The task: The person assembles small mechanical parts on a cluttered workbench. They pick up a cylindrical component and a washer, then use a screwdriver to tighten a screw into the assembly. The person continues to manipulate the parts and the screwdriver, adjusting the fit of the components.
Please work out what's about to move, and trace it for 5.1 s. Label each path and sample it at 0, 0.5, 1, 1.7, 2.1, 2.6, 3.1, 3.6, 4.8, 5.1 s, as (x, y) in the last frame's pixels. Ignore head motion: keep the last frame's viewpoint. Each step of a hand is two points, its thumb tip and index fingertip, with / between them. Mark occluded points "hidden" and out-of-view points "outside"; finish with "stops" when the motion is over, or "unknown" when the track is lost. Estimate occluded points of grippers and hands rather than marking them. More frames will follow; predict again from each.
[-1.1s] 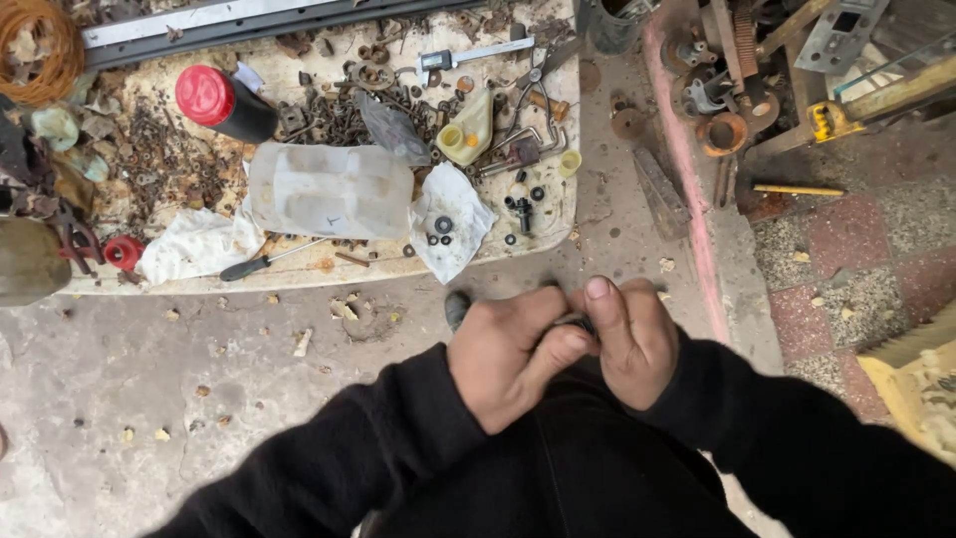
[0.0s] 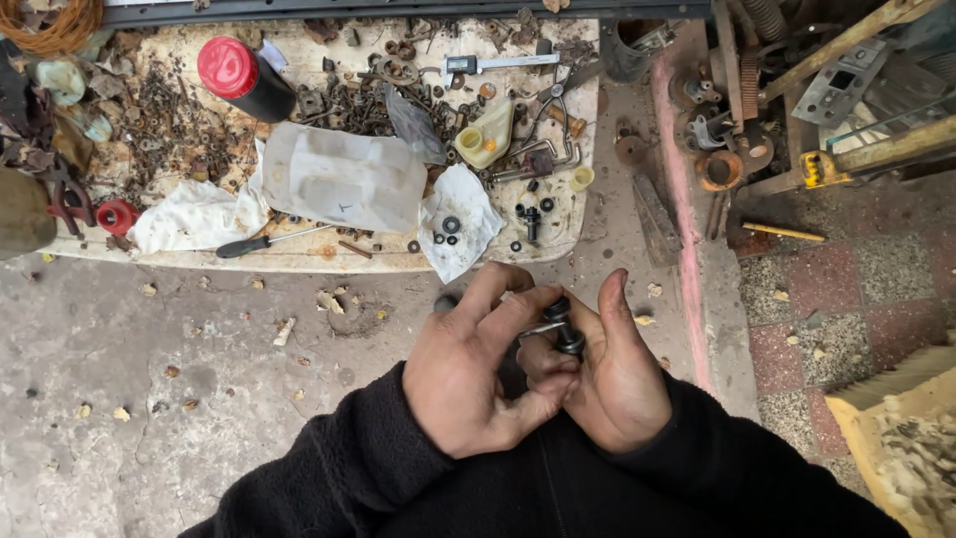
black cylindrical piston with seals: (563, 326) (558, 331) (534, 327) (530, 375) (536, 364) (597, 337) (596, 329) (597, 306) (573, 313) (557, 348)
screwdriver with black and orange handle: (523, 336) (519, 334) (489, 337) (451, 371) (462, 369) (480, 352) (485, 346) (471, 327) (471, 323) (472, 333)
left hand: (564, 384)/(557, 296) (554, 382)/(553, 296) (531, 374)/(523, 294) (516, 427)/(520, 334) (528, 410)/(512, 355) (546, 371)/(493, 362) (554, 365)/(552, 320) (543, 346)/(541, 293) (538, 347)/(526, 316) (513, 363)/(526, 320)
right hand: (626, 276)/(523, 296) (626, 285)/(521, 299) (597, 319)/(522, 321) (562, 401)/(546, 355) (566, 390)/(550, 357) (649, 345)/(607, 319) (650, 324)/(606, 309) (642, 311)/(601, 289) (623, 326)/(616, 295) (600, 361)/(582, 324)

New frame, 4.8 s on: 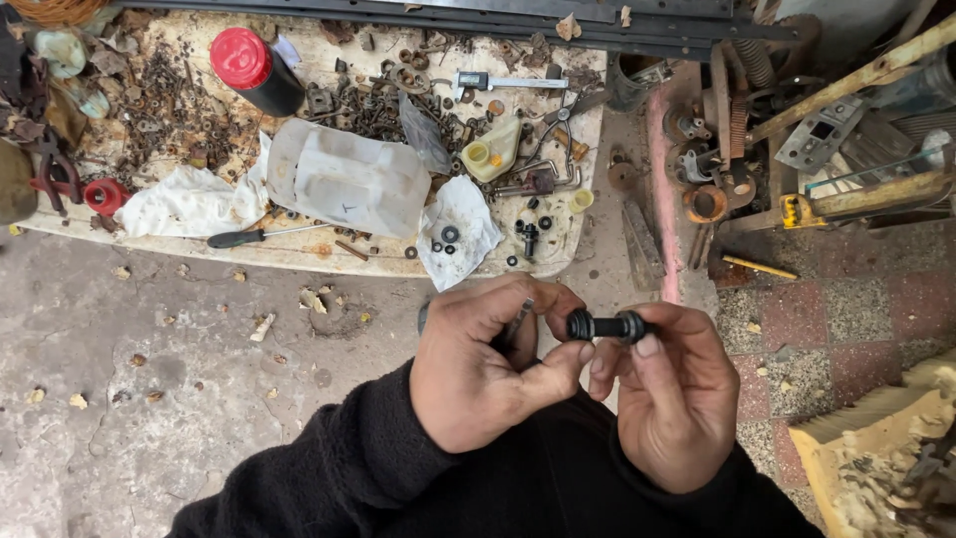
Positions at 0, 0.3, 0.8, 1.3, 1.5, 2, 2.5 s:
black cylindrical piston with seals: (608, 326) (588, 359) (591, 406) (628, 383) (628, 383) (616, 387) (610, 385)
screwdriver with black and orange handle: (511, 329) (515, 338) (526, 383) (467, 390) (458, 388) (452, 393) (448, 406)
left hand: (576, 357)/(565, 325) (555, 370)/(569, 329) (571, 437)/(584, 396) (526, 447)/(576, 365) (527, 444)/(566, 348) (529, 457)/(565, 360) (532, 425)/(552, 352)
right hand: (651, 342)/(647, 312) (623, 375)/(606, 338) (615, 411)/(571, 405) (643, 399)/(605, 420) (629, 405)/(599, 419) (612, 411)/(587, 409) (606, 396)/(583, 397)

